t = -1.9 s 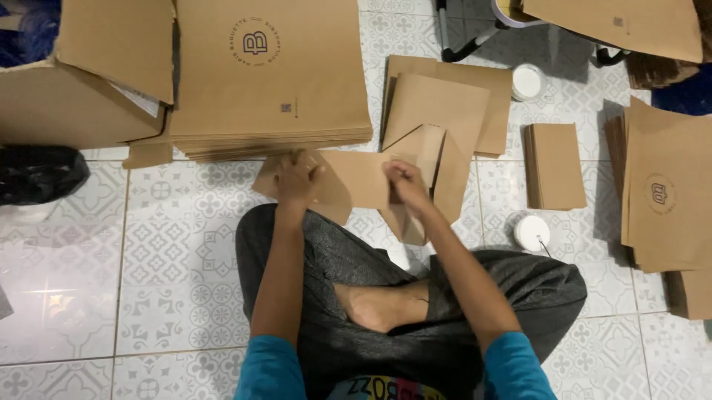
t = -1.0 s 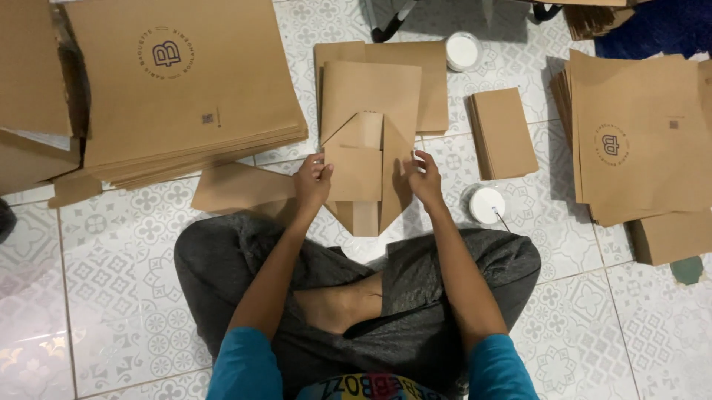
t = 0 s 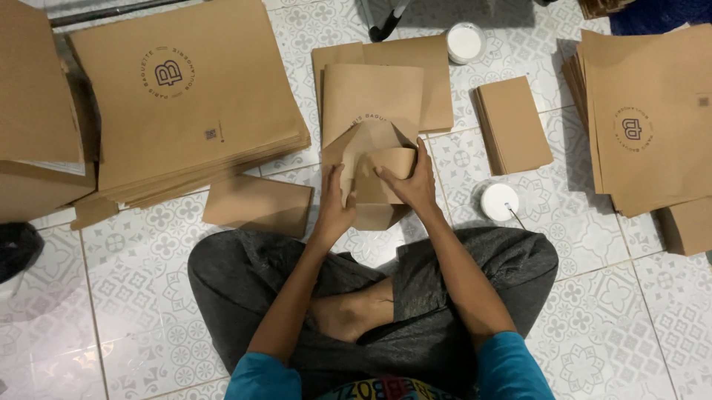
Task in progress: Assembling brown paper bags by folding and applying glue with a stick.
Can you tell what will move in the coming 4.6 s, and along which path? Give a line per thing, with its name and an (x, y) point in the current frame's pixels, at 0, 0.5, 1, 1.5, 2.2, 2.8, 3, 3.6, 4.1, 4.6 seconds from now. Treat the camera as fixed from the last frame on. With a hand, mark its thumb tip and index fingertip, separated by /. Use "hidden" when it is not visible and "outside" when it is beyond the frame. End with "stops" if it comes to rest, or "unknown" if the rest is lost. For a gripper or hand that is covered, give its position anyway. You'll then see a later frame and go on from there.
brown paper bag with folded bottom: (372, 136) (372, 144) (370, 149) (371, 161) stops
rectangular cardboard insert: (385, 176) (371, 181) (369, 184) (371, 192) stops
left hand: (350, 193)/(342, 163) (354, 188)/(344, 168) (359, 193)/(345, 174) (347, 178)/(341, 149) (348, 207)/(350, 192) (342, 203)/(344, 184) (345, 198)/(346, 185) (361, 202)/(360, 182) (364, 220)/(362, 185) (364, 217)/(362, 188)
right hand: (379, 169)/(419, 136) (377, 174)/(398, 144) (367, 183)/(371, 170) (402, 176)/(405, 139) (381, 209)/(372, 180) (390, 206)/(384, 172) (411, 202)/(405, 173) (378, 203)/(385, 176) (373, 223)/(371, 184) (375, 217)/(378, 187)

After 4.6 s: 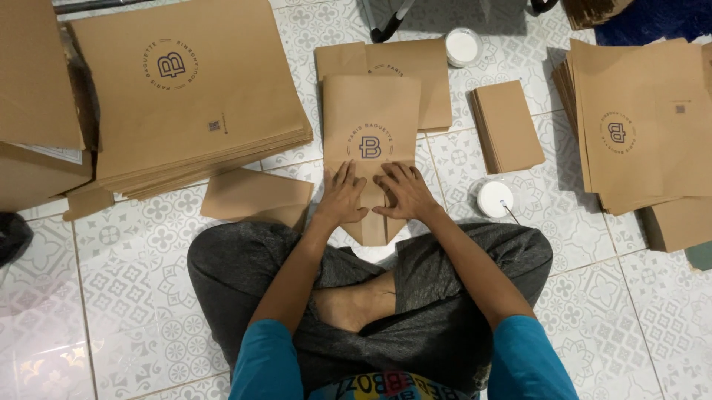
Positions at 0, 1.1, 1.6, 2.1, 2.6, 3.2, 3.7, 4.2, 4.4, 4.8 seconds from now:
cup of white glue: (494, 199) (494, 199) (495, 195) (455, 180) stops
thin glue applicator stick: (511, 213) (511, 213) (510, 210) (477, 190) (477, 177) (486, 169) (486, 168) (484, 163) (470, 151) (402, 152)
left hand: (364, 212)/(362, 183) (370, 201)/(358, 172) (361, 186)/(351, 172) (362, 189)/(353, 173) (362, 190)/(353, 174) (361, 190)/(353, 174) (360, 191)/(352, 174) (366, 198)/(350, 169) (356, 195)/(351, 168) (341, 189)/(351, 174)
right hand: (375, 212)/(378, 181) (404, 183)/(405, 164) (492, 179)/(510, 178) (467, 175)/(478, 163) (484, 174)/(487, 170) (488, 160)/(495, 162) (489, 165)/(491, 159) (490, 159)/(491, 151) (484, 146)/(488, 141) (426, 149)/(428, 149)

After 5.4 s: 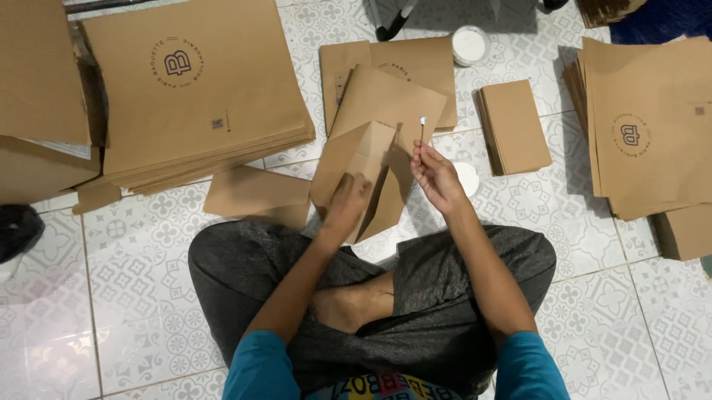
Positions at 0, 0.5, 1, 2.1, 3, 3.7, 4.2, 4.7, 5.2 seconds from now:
thin glue applicator stick: (423, 132) (377, 151) (346, 174) (347, 168) (347, 168) (348, 165) (341, 187) (370, 167) (509, 160)
left hand: (359, 191)/(367, 188) (367, 213)/(358, 192) (362, 215)/(353, 194) (361, 221)/(346, 202) (362, 222)/(346, 202) (362, 225)/(346, 202) (360, 223)/(347, 203) (377, 225)/(354, 204) (391, 229)/(370, 214)
right hand: (424, 151)/(417, 142) (378, 168)/(380, 162) (355, 181)/(354, 179) (354, 174)/(353, 176) (356, 176)/(356, 177) (358, 174)/(357, 176) (350, 193)/(352, 195) (389, 177)/(388, 177) (514, 174)/(513, 176)

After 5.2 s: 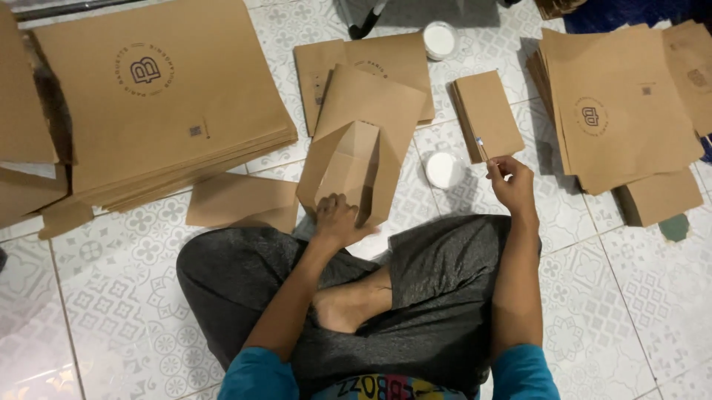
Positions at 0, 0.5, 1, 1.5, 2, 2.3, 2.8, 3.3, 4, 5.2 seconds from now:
brown paper bag with folded bottom: (359, 147) (367, 143) (367, 147) (369, 147) (371, 148) (370, 149) (373, 151) stops
thin glue applicator stick: (484, 151) (467, 168) (466, 174) (469, 167) (465, 171) (463, 171) (428, 175) (403, 179) (405, 180) (481, 149)
left hand: (376, 224)/(354, 212) (385, 229)/(380, 212) (406, 241)/(398, 203) (407, 237)/(406, 202) (409, 232)/(408, 203) (410, 227)/(407, 204) (398, 219)/(417, 204) stops
right hand: (490, 164)/(488, 166) (480, 177)/(479, 176) (478, 180)/(476, 179) (485, 171)/(482, 169) (479, 175)/(477, 173) (480, 174)/(477, 173) (442, 177)/(442, 173) (414, 185)/(419, 192) (415, 183)/(421, 186) (495, 158)/(494, 155)

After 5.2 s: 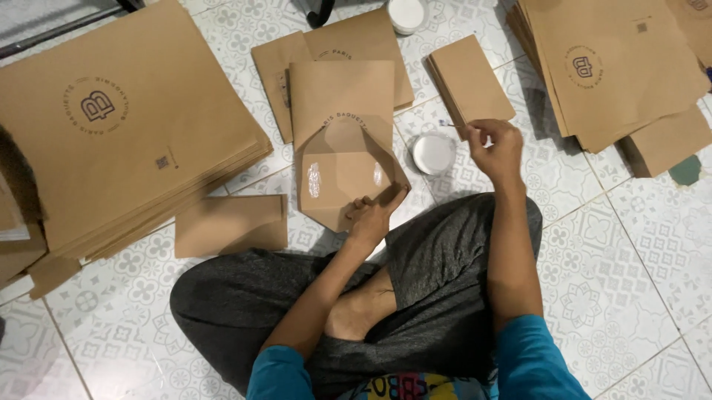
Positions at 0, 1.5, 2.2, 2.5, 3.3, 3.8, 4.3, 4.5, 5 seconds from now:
thin glue applicator stick: (454, 124) (450, 142) (375, 165) (375, 167) (377, 163) (382, 182) (379, 187) (378, 161) (435, 131)
left hand: (381, 213)/(401, 193) (378, 212)/(400, 190) (381, 213)/(399, 198) (381, 213)/(401, 197) (381, 212)/(399, 195) (383, 212)/(398, 197) (383, 211)/(399, 196) (386, 211)/(397, 197) (392, 198)/(376, 195)
right hand: (469, 131)/(468, 128) (469, 146)/(467, 145) (391, 165)/(390, 169) (390, 169)/(394, 172) (393, 169)/(398, 172) (391, 177)/(400, 179) (389, 184)/(399, 186) (394, 170)/(397, 175) (447, 135)/(446, 131)

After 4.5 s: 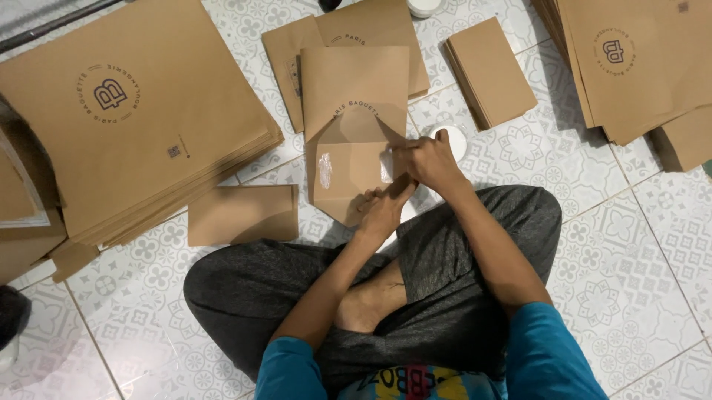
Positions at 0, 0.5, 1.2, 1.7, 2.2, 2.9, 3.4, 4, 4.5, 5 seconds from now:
thin glue applicator stick: (390, 150) (451, 118) (461, 137) (466, 129) (394, 142) (361, 149) (357, 175) (356, 171) (366, 161) (458, 137)
left hand: (399, 201)/(410, 187) (404, 189)/(388, 186) (382, 202)/(372, 176) (382, 206)/(371, 178) (380, 209)/(373, 180) (381, 211)/(371, 181) (378, 213)/(371, 182) (374, 216)/(370, 184) (376, 210)/(369, 185) (381, 212)/(370, 185)
right hand: (407, 160)/(410, 165) (463, 123)/(463, 119) (478, 139)/(474, 135) (484, 129)/(483, 128) (410, 140)/(409, 135) (372, 152)/(375, 153) (367, 169)/(377, 172) (362, 169)/(367, 170) (385, 160)/(384, 159) (473, 141)/(473, 139)

